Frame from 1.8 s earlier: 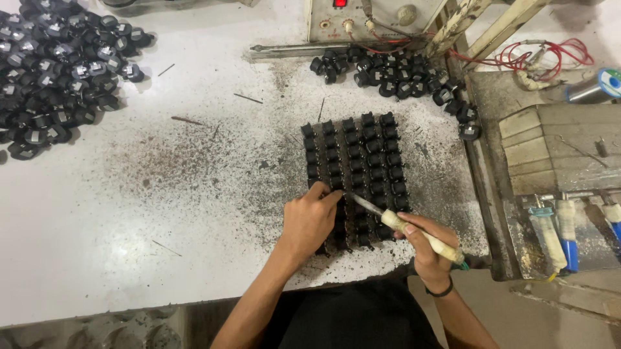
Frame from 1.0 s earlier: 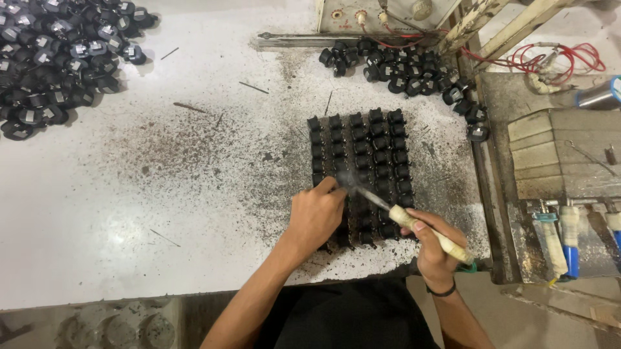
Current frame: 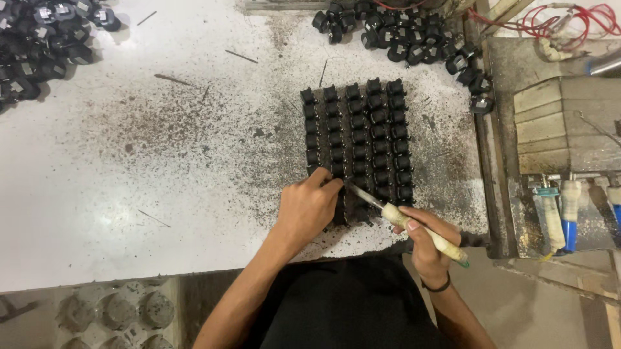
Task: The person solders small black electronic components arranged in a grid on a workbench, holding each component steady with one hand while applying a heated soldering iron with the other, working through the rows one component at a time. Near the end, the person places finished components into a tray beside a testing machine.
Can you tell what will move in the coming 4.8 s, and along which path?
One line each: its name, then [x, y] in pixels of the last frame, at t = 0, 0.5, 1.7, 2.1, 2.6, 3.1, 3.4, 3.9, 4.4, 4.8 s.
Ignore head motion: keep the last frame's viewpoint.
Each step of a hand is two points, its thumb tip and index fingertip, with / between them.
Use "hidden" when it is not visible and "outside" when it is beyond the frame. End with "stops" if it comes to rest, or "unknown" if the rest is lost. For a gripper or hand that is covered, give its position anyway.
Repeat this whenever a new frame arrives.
cream-handled soldering iron: [406, 222] [412, 220] [412, 243] [408, 244] [410, 246] [428, 249] [413, 260] [413, 258] [418, 259] [412, 264]
left hand: [334, 190]/[340, 183] [331, 192]/[339, 183] [334, 209]/[339, 202] [334, 214]/[342, 199] [333, 211]/[338, 199] [327, 214]/[328, 206] [331, 229]/[339, 217] [336, 231]/[341, 218] [336, 224]/[338, 217] [339, 221]/[340, 215]
right hand: [412, 222]/[405, 208] [420, 221]/[412, 206] [421, 242]/[411, 226] [419, 243]/[411, 227] [419, 246]/[412, 229] [440, 250]/[431, 236] [420, 259]/[411, 244] [419, 257]/[410, 242] [425, 256]/[417, 242] [418, 260]/[411, 247]

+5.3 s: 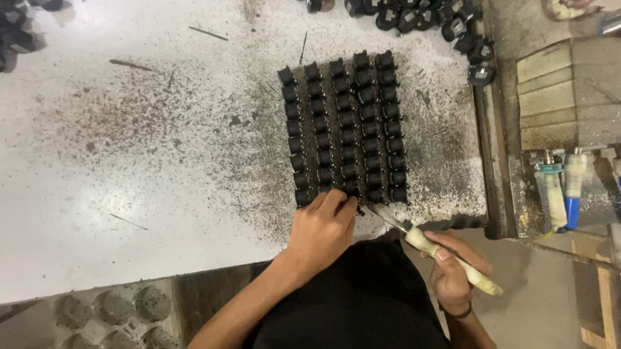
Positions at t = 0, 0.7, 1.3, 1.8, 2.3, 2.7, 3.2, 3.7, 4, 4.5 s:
cream-handled soldering iron: [432, 249] [431, 248] [432, 251] [441, 242] [421, 237] [425, 234] [424, 238] [425, 217] stops
left hand: [349, 211]/[355, 197] [345, 217]/[354, 204] [344, 217]/[350, 207] [328, 213]/[341, 201] [340, 204]/[348, 191] [341, 211]/[348, 191] [339, 201]/[347, 190] [334, 171]/[348, 148] [330, 191]/[342, 174] [339, 186]/[348, 173]
right hand: [441, 251]/[432, 234] [444, 249]/[432, 234] [444, 256]/[436, 239] [457, 249]/[447, 230] [432, 240]/[422, 222] [434, 237]/[422, 219] [433, 242]/[425, 228] [440, 224]/[432, 209] [431, 222]/[424, 204] [437, 215]/[426, 201]

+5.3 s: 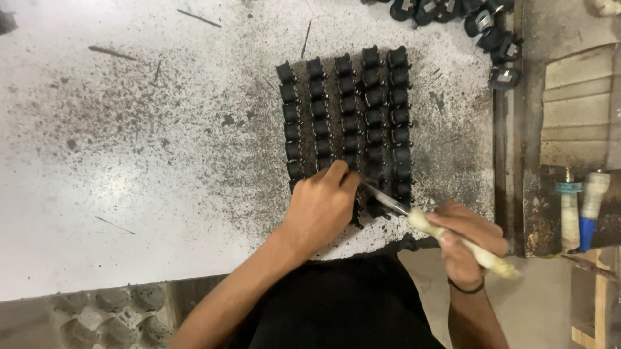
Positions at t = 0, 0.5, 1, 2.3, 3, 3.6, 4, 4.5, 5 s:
cream-handled soldering iron: [437, 231] [425, 217] [423, 218] [430, 217] [423, 196] [423, 193] [428, 193] [437, 192] [422, 191]
left hand: [343, 192]/[348, 183] [337, 172]/[354, 153] [340, 174]/[350, 164] [341, 172]/[348, 165] [335, 145]/[356, 125] [341, 155]/[346, 149] [341, 155]/[351, 144] [348, 149]/[348, 144] [337, 151]/[349, 138]
right hand: [447, 237]/[438, 216] [434, 223]/[427, 203] [436, 227]/[431, 204] [443, 223]/[435, 207] [436, 203]/[429, 182] [435, 195]/[425, 178] [444, 197]/[437, 180] [448, 194]/[439, 179] [433, 196]/[427, 176]

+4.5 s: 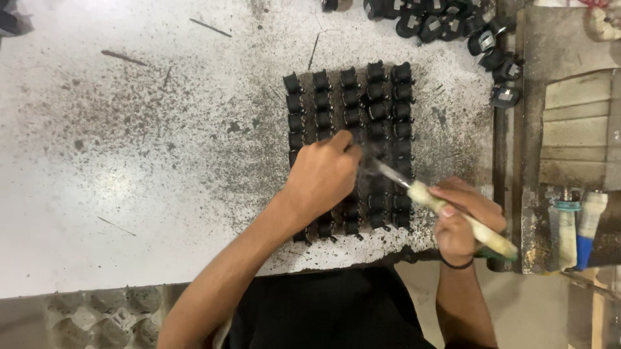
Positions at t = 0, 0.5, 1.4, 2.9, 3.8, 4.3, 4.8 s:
cream-handled soldering iron: [439, 207] [423, 205] [428, 182] [432, 180] [430, 161] stops
left hand: [351, 160]/[352, 156] [341, 162]/[353, 150] [342, 134]/[362, 111] [345, 142]/[351, 138] [340, 131]/[352, 118] [346, 122]/[358, 114] [347, 123]/[355, 117]
right hand: [449, 209]/[440, 194] [434, 210]/[429, 190] [438, 186]/[432, 168] [442, 183]/[433, 167] [441, 163]/[432, 147] stops

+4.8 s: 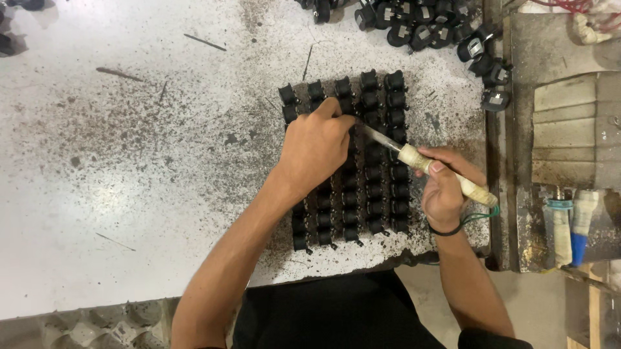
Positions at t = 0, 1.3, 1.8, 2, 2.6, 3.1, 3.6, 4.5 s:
cream-handled soldering iron: [427, 165] [445, 139] [424, 144] [425, 138] [432, 141] [458, 126] [417, 121] [429, 119]
thin solder wire: hidden [265, 268] [258, 265] [257, 264] [260, 264] [248, 277] [254, 258] [261, 263]
left hand: [343, 131]/[350, 125] [347, 103]/[363, 97] [336, 118]/[343, 108] [338, 111]/[344, 107] [339, 114]/[344, 110] [353, 107]/[350, 102] [329, 97]/[338, 88] [336, 92]/[339, 92]
right hand: [439, 166]/[428, 151] [459, 139]/[445, 129] [434, 144]/[424, 130] [437, 135]/[422, 124] [444, 140]/[432, 128] [470, 123]/[455, 110] [428, 119]/[416, 107] [438, 115]/[427, 104]

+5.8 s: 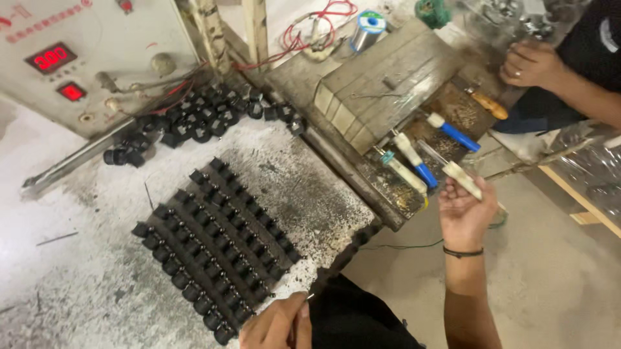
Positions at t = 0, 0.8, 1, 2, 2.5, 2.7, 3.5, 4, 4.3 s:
cream-handled soldering iron: [454, 173] [419, 146] stops
blue-handled soldering iron: [445, 127] [462, 145] [449, 222] [284, 140] [295, 158] [297, 166] [295, 164] stops
thin solder wire: [310, 297] [348, 286] [385, 272] outside [184, 302] [185, 303] [203, 297] [203, 292] [199, 298]
left hand: [303, 304]/[301, 297] [339, 289]/[340, 285] [374, 275]/[377, 269] [119, 239]/[146, 220] [210, 197]/[200, 178] [193, 183]/[197, 173] [203, 182]/[206, 185] [201, 181]/[204, 179] [203, 176]/[202, 178]
right hand: [487, 173]/[468, 168] [456, 145]/[468, 137] [442, 227]/[459, 217] [285, 127]/[261, 131] [285, 152]/[277, 149] [281, 166]/[276, 158] [278, 162]/[274, 157] stops

